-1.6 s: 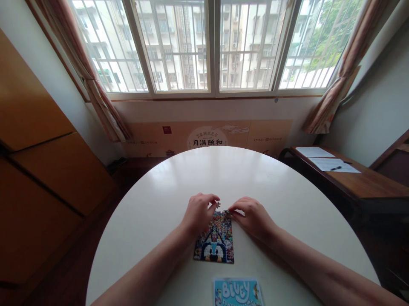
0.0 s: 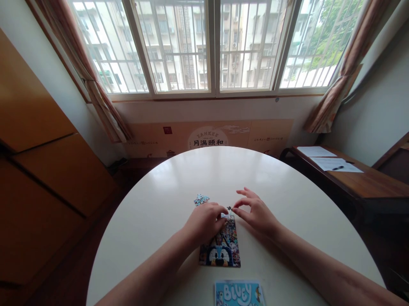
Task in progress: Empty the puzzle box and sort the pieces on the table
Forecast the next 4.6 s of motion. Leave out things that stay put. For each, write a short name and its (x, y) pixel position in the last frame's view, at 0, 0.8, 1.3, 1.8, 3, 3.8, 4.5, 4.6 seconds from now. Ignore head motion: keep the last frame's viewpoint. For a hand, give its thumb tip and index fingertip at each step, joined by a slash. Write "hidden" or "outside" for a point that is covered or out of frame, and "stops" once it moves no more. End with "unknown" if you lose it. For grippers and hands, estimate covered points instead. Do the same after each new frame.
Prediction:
Bluey jigsaw puzzle: (219, 240) (220, 239) (220, 239) (227, 239) stops
small jigsaw piece: (229, 208) (224, 204) (196, 193) hidden hidden hidden hidden hidden
small jigsaw piece: hidden hidden hidden hidden hidden (213, 214) (214, 208) (216, 206)
left hand: (224, 217)/(228, 217) (217, 203)/(218, 207) (195, 191)/(196, 193) (203, 195)/(205, 195) (202, 191)/(203, 192) (212, 216)/(213, 215) (211, 206)/(212, 206) (213, 204)/(213, 204)
right hand: (235, 210)/(234, 211) (233, 208)/(230, 202) (231, 225)/(221, 216) (231, 238)/(220, 231) (232, 237)/(220, 229) (233, 239)/(221, 228) (233, 239)/(222, 228) (232, 234)/(223, 225)

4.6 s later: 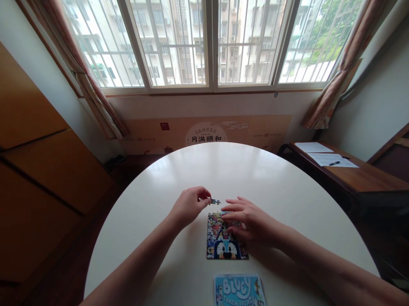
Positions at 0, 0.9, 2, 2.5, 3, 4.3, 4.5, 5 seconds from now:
Bluey jigsaw puzzle: (227, 235) (227, 235) (227, 235) (227, 235) (227, 234) (225, 236) (223, 235) (217, 235)
small jigsaw piece: (214, 201) (193, 190) hidden hidden hidden hidden hidden hidden
small jigsaw piece: hidden (227, 206) (227, 206) (202, 193) hidden hidden hidden hidden
left hand: (211, 200)/(211, 200) (194, 191)/(195, 192) (223, 208)/(225, 206) (200, 194)/(202, 193) (209, 199)/(212, 196) (197, 191)/(199, 190) (195, 190)/(197, 188) (221, 215)/(220, 212)
right hand: (230, 229)/(222, 221) (233, 208)/(232, 209) (229, 208)/(228, 212) (232, 212)/(226, 211) (233, 223)/(227, 216) (230, 223)/(225, 216) (230, 225)/(224, 216) (231, 223)/(227, 213)

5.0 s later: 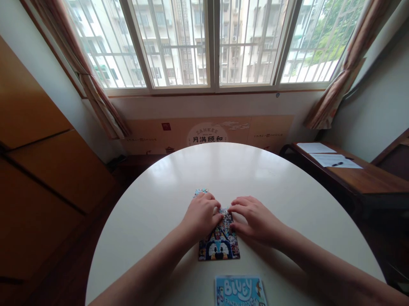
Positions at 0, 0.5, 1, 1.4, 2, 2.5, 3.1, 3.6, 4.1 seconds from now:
left hand: (222, 215)/(221, 212) (219, 213)/(221, 211) (220, 212)/(224, 214) (216, 208)/(220, 209) (198, 191)/(199, 192) (225, 216)/(223, 211) (226, 216)/(227, 216) stops
right hand: (233, 224)/(228, 214) (232, 226)/(227, 207) (234, 214)/(233, 213) (234, 213)/(232, 214) (234, 214)/(230, 214) (235, 212)/(230, 214) (235, 212)/(230, 214) (236, 206)/(233, 207) (243, 230)/(237, 234)

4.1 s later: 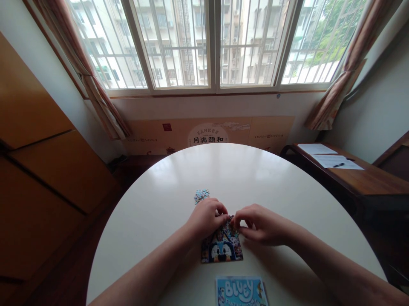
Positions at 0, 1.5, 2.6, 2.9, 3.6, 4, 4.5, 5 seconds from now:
small jigsaw piece: (235, 220) (234, 209) (189, 195) (192, 197) hidden hidden hidden hidden
left hand: (227, 217)/(227, 219) (219, 203)/(219, 198) (189, 195)/(190, 196) (189, 196)/(192, 197) (207, 215)/(209, 216) (209, 220)/(212, 219) (212, 219)/(217, 218) (211, 217)/(216, 219)
right hand: (244, 231)/(238, 235) (236, 208)/(230, 199) (239, 208)/(232, 207) (238, 210)/(231, 209) (236, 221)/(227, 220) (232, 220)/(226, 211) (231, 225)/(226, 216) (233, 221)/(229, 218)

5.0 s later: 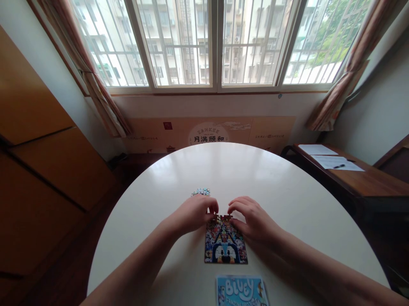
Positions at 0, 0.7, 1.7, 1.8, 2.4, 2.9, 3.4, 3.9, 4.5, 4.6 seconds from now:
small jigsaw piece: (215, 217) (216, 214) (218, 209) (218, 209) (192, 192) hidden hidden hidden hidden hidden
small jigsaw piece: hidden hidden (224, 208) (224, 209) (228, 204) (228, 203) (227, 206) (193, 193) hidden hidden
left hand: (211, 216)/(217, 218) (214, 213)/(214, 215) (223, 209)/(224, 207) (223, 209)/(224, 207) (194, 191)/(195, 191) (191, 187)/(193, 187) (226, 213)/(229, 204) (193, 195)/(193, 192) (195, 198)/(196, 190) (195, 195)/(198, 184)
right hand: (233, 220)/(230, 217) (234, 222)/(231, 222) (232, 222)/(222, 215) (231, 222)/(222, 215) (235, 213)/(227, 210) (236, 213)/(227, 210) (236, 215)/(227, 208) (239, 208)/(231, 203) (238, 211)/(230, 205) (238, 212)/(231, 208)

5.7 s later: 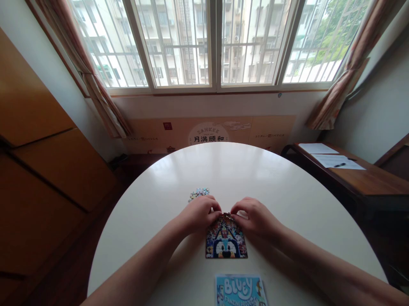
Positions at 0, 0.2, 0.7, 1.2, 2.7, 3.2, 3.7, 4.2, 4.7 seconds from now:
small jigsaw piece: (226, 215) (226, 215) (225, 215) (224, 213) (224, 211) (224, 212) (221, 205) (195, 190) hidden
left hand: (220, 214)/(221, 217) (219, 214)/(220, 218) (219, 214)/(220, 218) (219, 213)/(220, 215) (219, 210)/(221, 212) (220, 212)/(226, 213) (218, 205)/(222, 205) (194, 189)/(195, 189) (206, 190)/(208, 188)
right hand: (233, 217)/(232, 219) (232, 216)/(232, 219) (232, 216)/(231, 219) (233, 223)/(230, 224) (233, 229)/(232, 230) (233, 229)/(234, 231) (233, 229)/(234, 231) (235, 223)/(233, 224) (233, 209)/(232, 209)

